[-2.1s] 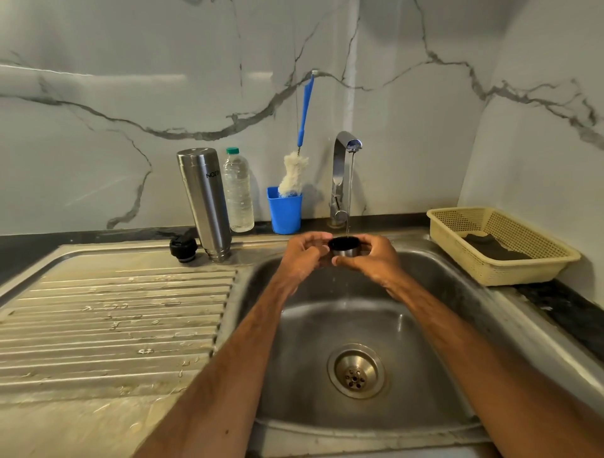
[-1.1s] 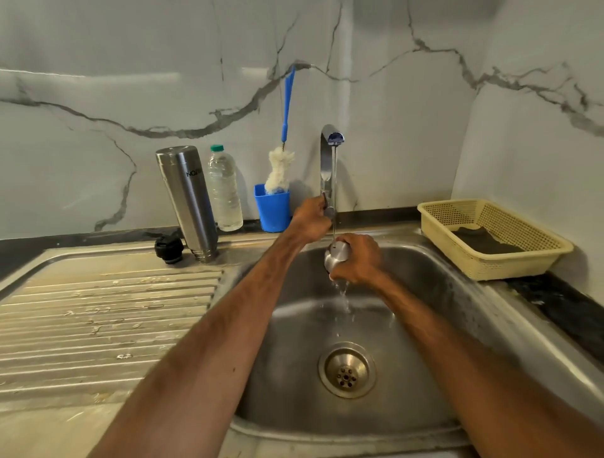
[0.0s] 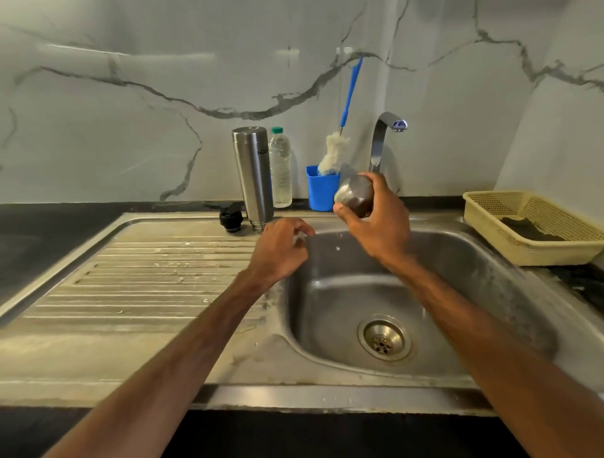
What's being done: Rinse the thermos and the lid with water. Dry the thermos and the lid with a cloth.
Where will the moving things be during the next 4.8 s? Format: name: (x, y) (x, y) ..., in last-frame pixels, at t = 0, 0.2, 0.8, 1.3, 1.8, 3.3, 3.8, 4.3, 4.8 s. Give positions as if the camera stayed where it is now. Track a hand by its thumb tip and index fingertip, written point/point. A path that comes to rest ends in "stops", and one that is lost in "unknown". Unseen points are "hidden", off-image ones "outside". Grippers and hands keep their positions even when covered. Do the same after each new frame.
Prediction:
steel thermos lid cup: (355, 195) (342, 245) (270, 229) (185, 209) (196, 226) (207, 220) stops
left hand: (296, 242)/(313, 233) (296, 245)/(309, 237) (241, 243)/(252, 236) (172, 246)/(168, 237) (174, 241)/(170, 237) (307, 248)/(319, 243) (341, 250)/(347, 243) (276, 176)/(225, 159) (279, 182)/(245, 170)
right hand: (335, 212)/(358, 183) (329, 263)/(344, 239) (245, 245)/(272, 215) (175, 217)/(188, 195) (189, 228)/(193, 208) (367, 258)/(365, 262) (372, 258)/(370, 258) (334, 260)/(334, 253) (336, 266)/(334, 257)

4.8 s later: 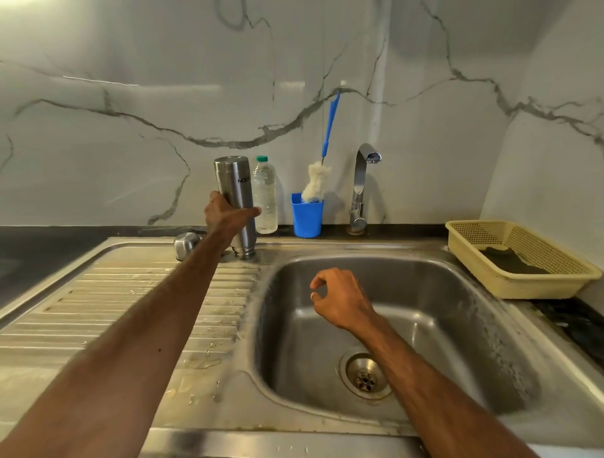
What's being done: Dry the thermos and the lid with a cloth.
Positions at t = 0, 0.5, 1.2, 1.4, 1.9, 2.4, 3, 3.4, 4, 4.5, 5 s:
steel thermos: (237, 205) (277, 212) (335, 251) (341, 244) (363, 258) (365, 262) (359, 261) (351, 259) (346, 266) (358, 283) (356, 276)
dark olive cloth: (512, 262) (512, 262) (512, 262) (512, 262) (509, 263) (507, 265) (509, 199) (439, 248) (399, 264) (406, 254) (368, 244)
left hand: (260, 210)/(228, 198) (297, 213)/(273, 198) (350, 251)/(335, 233) (355, 253)/(342, 237) (376, 270)/(361, 247) (379, 273)/(361, 246) (379, 267)/(356, 247) (363, 264)/(347, 247) (358, 267)/(345, 253) (372, 282)/(361, 268) (367, 263)/(366, 268)
right hand: (314, 295)/(313, 286) (310, 268)/(326, 247) (335, 300)/(337, 270) (339, 292)/(341, 263) (430, 230)/(430, 229) (482, 259)/(512, 246) (527, 191)/(525, 199) (459, 225)/(430, 232) (412, 277)/(402, 258) (395, 240)/(404, 226) (376, 261)/(357, 220)

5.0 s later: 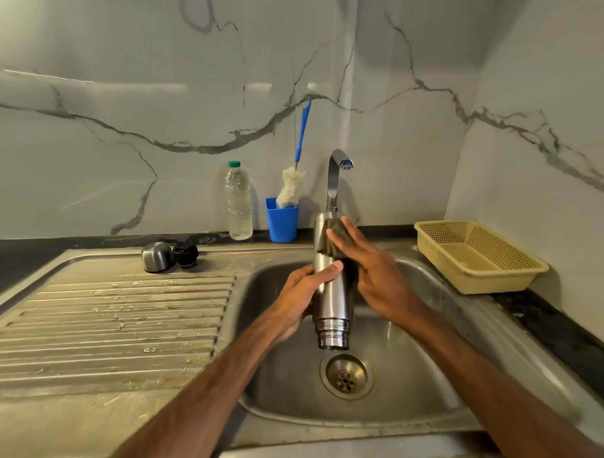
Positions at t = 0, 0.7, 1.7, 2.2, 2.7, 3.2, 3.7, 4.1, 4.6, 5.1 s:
steel thermos: (333, 280) (335, 293) (341, 279) (334, 279) (319, 267) (310, 259) (299, 252) (302, 256) (316, 265) (339, 279)
dark olive cloth: (343, 247) (340, 258) (341, 257) (333, 264) (331, 278) (323, 290) (305, 296) (318, 283) (317, 274) (355, 240)
left hand: (343, 268)/(342, 272) (349, 280)/(349, 279) (333, 267)/(342, 268) (328, 269)/(334, 266) (310, 255)/(315, 259) (301, 249)/(311, 256) (286, 243)/(303, 249) (295, 237)/(313, 249) (306, 246)/(322, 254) (337, 260)/(346, 267)
right hand: (352, 265)/(333, 226) (362, 272)/(332, 241) (364, 279)/(336, 245) (360, 283)/(330, 256) (360, 287)/(325, 262) (348, 301)/(319, 275) (335, 302)/(307, 276) (345, 291)/(320, 259) (341, 292)/(315, 261) (376, 262)/(358, 225)

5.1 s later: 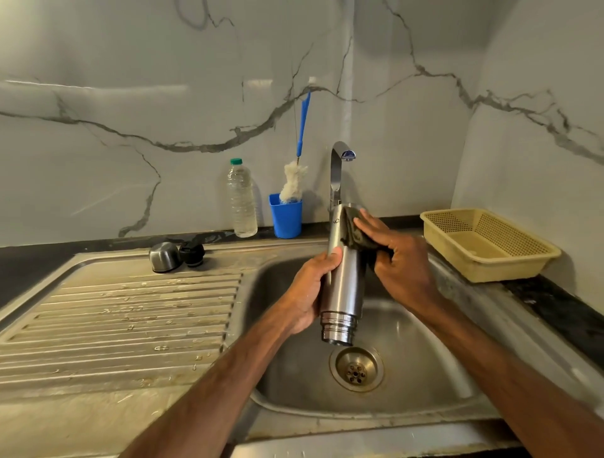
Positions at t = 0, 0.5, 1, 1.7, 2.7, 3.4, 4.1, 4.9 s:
steel thermos: (344, 272) (346, 283) (334, 276) (330, 273) (337, 272) (316, 264) (303, 256) (300, 255)
dark olive cloth: (360, 232) (355, 234) (340, 243) (339, 239) (339, 253) (337, 291) (337, 295) (340, 276)
left hand: (342, 253)/(352, 260) (350, 259)/(359, 267) (324, 249)/(341, 262) (323, 234)/(347, 260) (319, 244)/(334, 252) (315, 238)/(317, 250) (295, 231)/(296, 242) (297, 231)/(299, 238)
right hand: (382, 254)/(362, 216) (384, 253)/(361, 218) (370, 262)/(348, 226) (366, 256)/(345, 223) (367, 266)/(340, 235) (358, 286)/(335, 270) (363, 296)/(339, 289) (356, 281)/(335, 255)

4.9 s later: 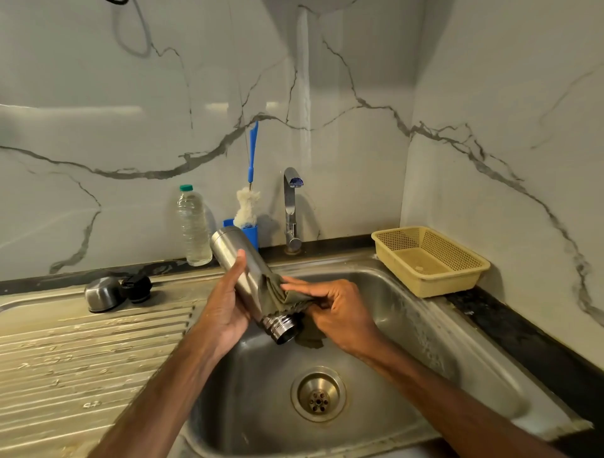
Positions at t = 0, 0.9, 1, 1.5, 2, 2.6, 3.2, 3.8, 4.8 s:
steel thermos: (253, 283) (247, 277) (258, 281) (270, 288) (274, 295) (292, 307) (295, 313) (290, 306) (279, 300)
dark olive cloth: (292, 303) (269, 309) (283, 296) (275, 293) (277, 282) (294, 266) (294, 259) (296, 263) (279, 284)
left hand: (247, 259)/(252, 266) (238, 256)/(247, 267) (248, 257)/(257, 268) (259, 262)/(279, 273) (267, 268)/(284, 278) (288, 280)/(299, 282) (319, 304)/(303, 283) (295, 285)/(298, 285) (267, 274)/(279, 275)
right hand: (308, 307)/(286, 282) (299, 309)/(273, 286) (304, 302)/(283, 274) (303, 304)/(278, 275) (307, 294)/(282, 263) (323, 284)/(300, 254) (320, 280)/(296, 246) (320, 280)/(298, 247) (305, 301)/(281, 272)

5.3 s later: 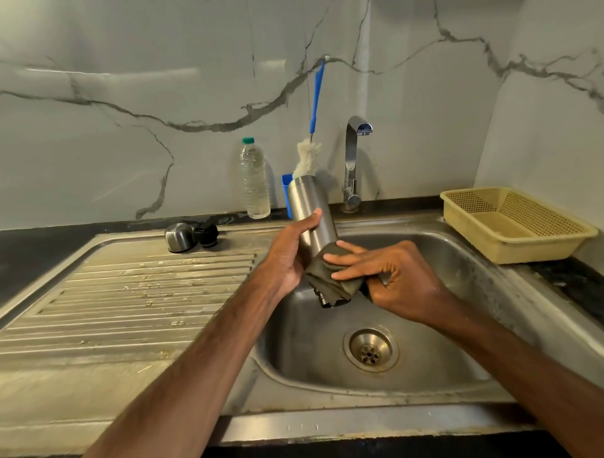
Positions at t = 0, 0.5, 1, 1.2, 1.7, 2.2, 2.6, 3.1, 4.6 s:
steel thermos: (317, 238) (328, 252) (303, 237) (298, 233) (318, 238) (343, 249) (363, 260) (361, 268) (315, 233)
dark olive cloth: (331, 277) (342, 256) (327, 282) (335, 273) (343, 249) (345, 229) (364, 215) (361, 219) (360, 269)
left hand: (324, 216)/(319, 224) (327, 221)/(332, 235) (293, 207)/(298, 220) (288, 208)/(292, 219) (307, 210)/(319, 223) (336, 216)/(353, 227) (363, 234)/(368, 240) (378, 247)/(375, 244) (314, 216)/(313, 219)
right hand: (360, 278)/(333, 263) (362, 262)/(339, 234) (350, 286)/(329, 267) (356, 272)/(336, 252) (362, 257)/(341, 225) (371, 250)/(352, 217) (389, 237)/(368, 206) (389, 238)/(364, 208) (364, 263)/(349, 238)

